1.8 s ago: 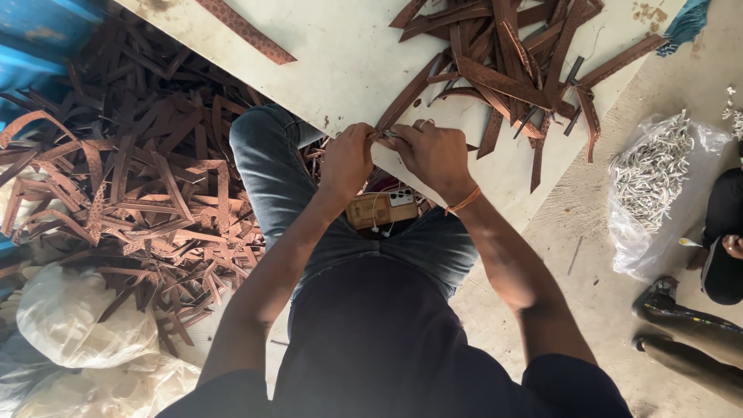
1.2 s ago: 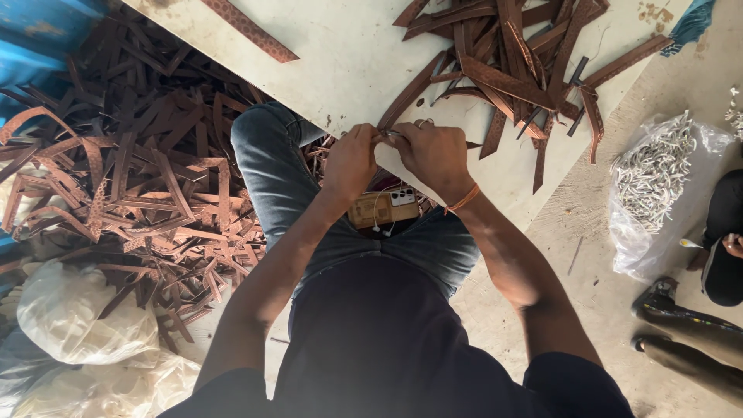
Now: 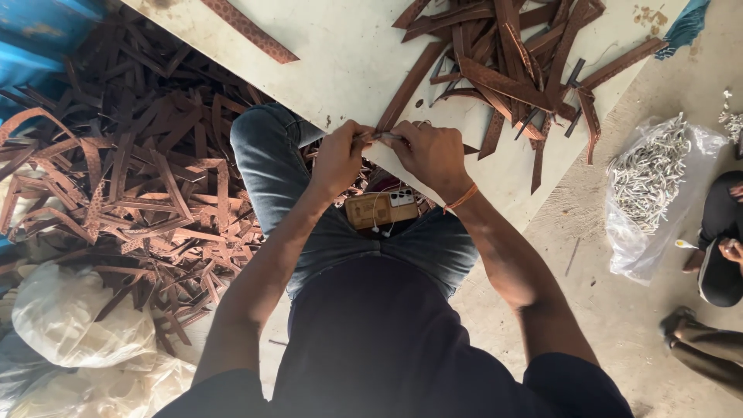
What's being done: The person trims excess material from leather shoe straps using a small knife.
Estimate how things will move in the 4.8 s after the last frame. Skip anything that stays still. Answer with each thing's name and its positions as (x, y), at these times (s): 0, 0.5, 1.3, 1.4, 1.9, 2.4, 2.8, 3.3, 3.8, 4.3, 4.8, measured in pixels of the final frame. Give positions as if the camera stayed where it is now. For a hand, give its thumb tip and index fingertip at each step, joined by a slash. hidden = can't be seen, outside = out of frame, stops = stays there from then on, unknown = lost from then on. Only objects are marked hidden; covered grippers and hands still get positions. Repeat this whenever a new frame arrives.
small red-handled cutter: (388, 138) (391, 136) (413, 139) (407, 152) (351, 153) (514, 99) (442, 149) (485, 147) (396, 161) (469, 154) (460, 158)
brown V-shaped leather strap: (396, 108) (396, 108) (401, 107) (404, 116) (153, 212) hidden hidden hidden hidden hidden hidden
brown V-shaped leather strap: (503, 82) (503, 82) (503, 82) (503, 82) (503, 82) (517, 78) (423, 166) (405, 130) (399, 139) (389, 130) (386, 108)
left hand: (367, 133)/(368, 132) (365, 134)/(367, 133) (349, 132)/(358, 135) (340, 136)/(351, 139) (323, 157)/(327, 151) (381, 175)/(385, 175) (391, 138)/(424, 154) (380, 135)/(378, 125) (365, 131)/(366, 123) (369, 137)/(369, 134) (382, 122)/(383, 118)
right hand: (385, 139)/(398, 136) (385, 142)/(400, 135) (397, 144)/(414, 124) (398, 155)/(415, 137) (358, 157)/(348, 124) (516, 100)/(521, 74) (460, 184)/(454, 175) (461, 152)/(456, 144) (391, 164)/(396, 145) (457, 154)/(452, 146) (450, 148)/(455, 135)

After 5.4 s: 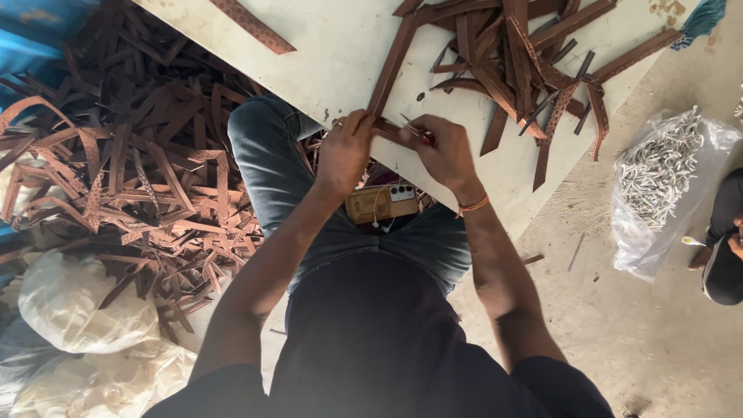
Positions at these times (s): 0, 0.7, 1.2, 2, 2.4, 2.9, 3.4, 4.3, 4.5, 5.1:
small red-handled cutter: (420, 131) (415, 143) (396, 141) (393, 135) (391, 136) (389, 136) (390, 134) (383, 130) stops
brown V-shaped leather strap: (377, 104) (396, 105) (395, 106) (395, 104) (392, 104) (392, 104) (392, 104) (382, 99) stops
left hand: (370, 134)/(371, 120) (379, 130)/(378, 129) (376, 127)/(375, 127) (375, 127)/(372, 125) (375, 127)/(372, 126) (375, 132)/(373, 127) (371, 129)/(372, 126) (361, 120)/(358, 120) (360, 119)/(355, 120) (354, 121)/(355, 120)
right hand: (411, 135)/(412, 126) (393, 146)/(409, 120) (396, 143)/(398, 129) (396, 140)/(398, 124) (390, 137)/(395, 124) (394, 137)/(392, 125) (393, 138)/(395, 126) (385, 136)/(388, 123) (381, 133)/(383, 124) (378, 128)/(384, 121)

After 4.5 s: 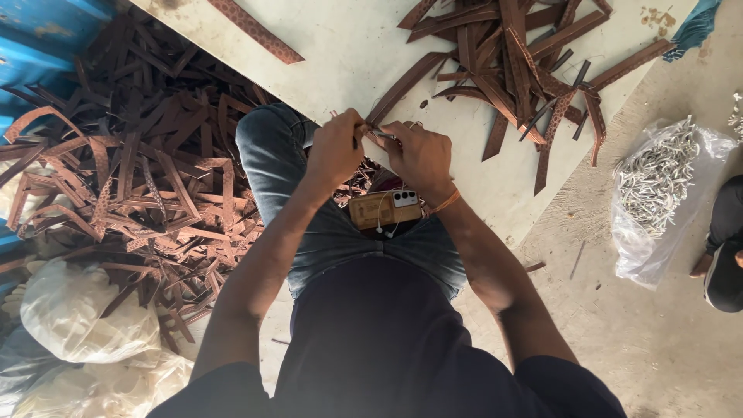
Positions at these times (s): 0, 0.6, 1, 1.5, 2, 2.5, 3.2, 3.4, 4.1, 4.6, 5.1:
small red-handled cutter: (383, 135) (383, 133) (385, 136) (384, 133) (395, 142) (397, 139) (381, 136) (381, 137) (365, 130) (378, 152) (279, 207)
brown V-shaped leather strap: (384, 106) (383, 106) (385, 108) (382, 107) (386, 108) (390, 110) (374, 103) (373, 105) (372, 104) (381, 123) (222, 204)
left hand: (363, 125)/(358, 126) (358, 127)/(358, 126) (354, 125)/(355, 128) (350, 124)/(354, 127) (347, 129)/(351, 131) (347, 128)/(350, 127) (352, 135)/(351, 124) (349, 127)/(345, 122) (339, 119)/(339, 121) (311, 132)/(323, 132) (334, 153)/(337, 151)
right hand: (384, 138)/(386, 129) (380, 133)/(387, 126) (381, 140)/(390, 130) (378, 137)/(388, 127) (381, 142)/(397, 121) (381, 150)/(398, 130) (372, 140)/(384, 121) (374, 142)/(385, 123) (363, 134)/(368, 124) (374, 160)/(387, 144) (282, 211)/(275, 155)

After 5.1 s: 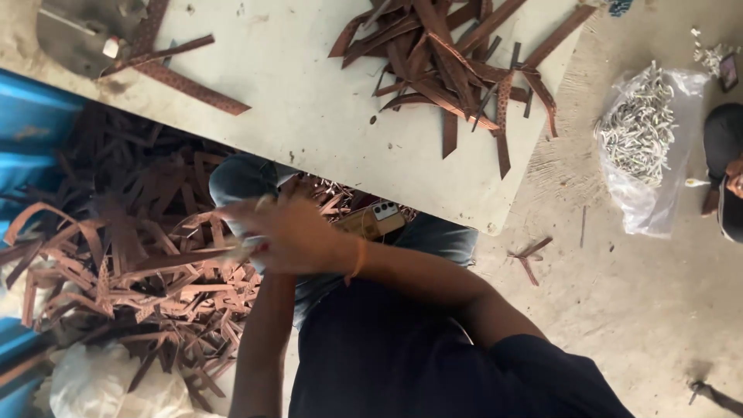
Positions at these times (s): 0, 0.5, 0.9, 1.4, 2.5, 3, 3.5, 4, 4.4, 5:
small red-handled cutter: (248, 247) (513, 97) (389, 186) (391, 166) (374, 165) (375, 166) (386, 136) (379, 166) (387, 161) (364, 159)
brown V-shaped leather strap: (503, 102) (500, 105) (352, 141) (339, 137) (341, 133) (348, 132) stops
left hand: (305, 182)/(308, 178) (345, 197)/(352, 197) (350, 153)/(374, 149) (333, 145)/(331, 131) (345, 157)/(343, 152) (354, 160)/(348, 154) (354, 163)/(350, 155) (354, 160)/(351, 156) (354, 156)/(356, 154) (355, 168)/(353, 155)
right hand: (252, 251)/(234, 200) (495, 104)/(511, 97) (403, 177)/(390, 160) (383, 167)/(388, 150) (367, 163)/(371, 153) (372, 167)/(369, 156) (364, 136)/(379, 127) (374, 165)/(379, 154) (370, 165)/(379, 145) (368, 165)/(368, 153)

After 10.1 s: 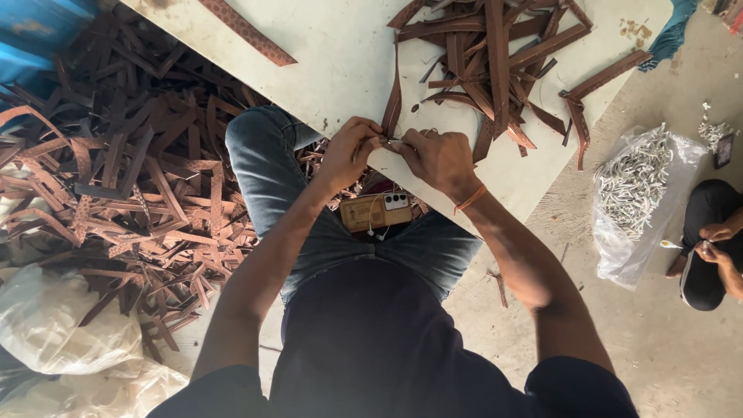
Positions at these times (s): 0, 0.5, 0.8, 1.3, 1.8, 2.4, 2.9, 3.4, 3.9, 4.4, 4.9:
small red-handled cutter: (396, 143) (394, 136) (393, 134) (387, 134) (393, 138) (391, 139) (393, 138) (417, 137) (436, 144) (304, 155) (503, 68)
brown V-shaped leather strap: (391, 115) (385, 112) (385, 112) (388, 112) (385, 113) (389, 114) (386, 113) (385, 118) (422, 117) hidden hidden
brown V-shaped leather strap: (498, 65) (498, 65) (498, 65) (498, 65) (498, 65) (498, 65) (498, 65) (498, 65) (498, 65) (498, 65) (493, 36)
left hand: (377, 139)/(378, 138) (372, 145)/(375, 138) (372, 144)/(373, 139) (373, 144)/(374, 140) (371, 141)/(371, 139) (373, 142)/(373, 139) (372, 145)/(372, 139) (361, 139)/(364, 133) (289, 149)/(296, 155) (342, 173)/(343, 169) (345, 182)/(346, 174)
right hand: (398, 144)/(412, 145) (387, 142)/(407, 139) (387, 142)/(407, 135) (385, 141)/(402, 134) (389, 145)/(407, 138) (389, 145)/(403, 138) (387, 146)/(407, 139) (397, 143)/(416, 126) (421, 145)/(432, 145) (312, 157)/(303, 128) (490, 70)/(504, 58)

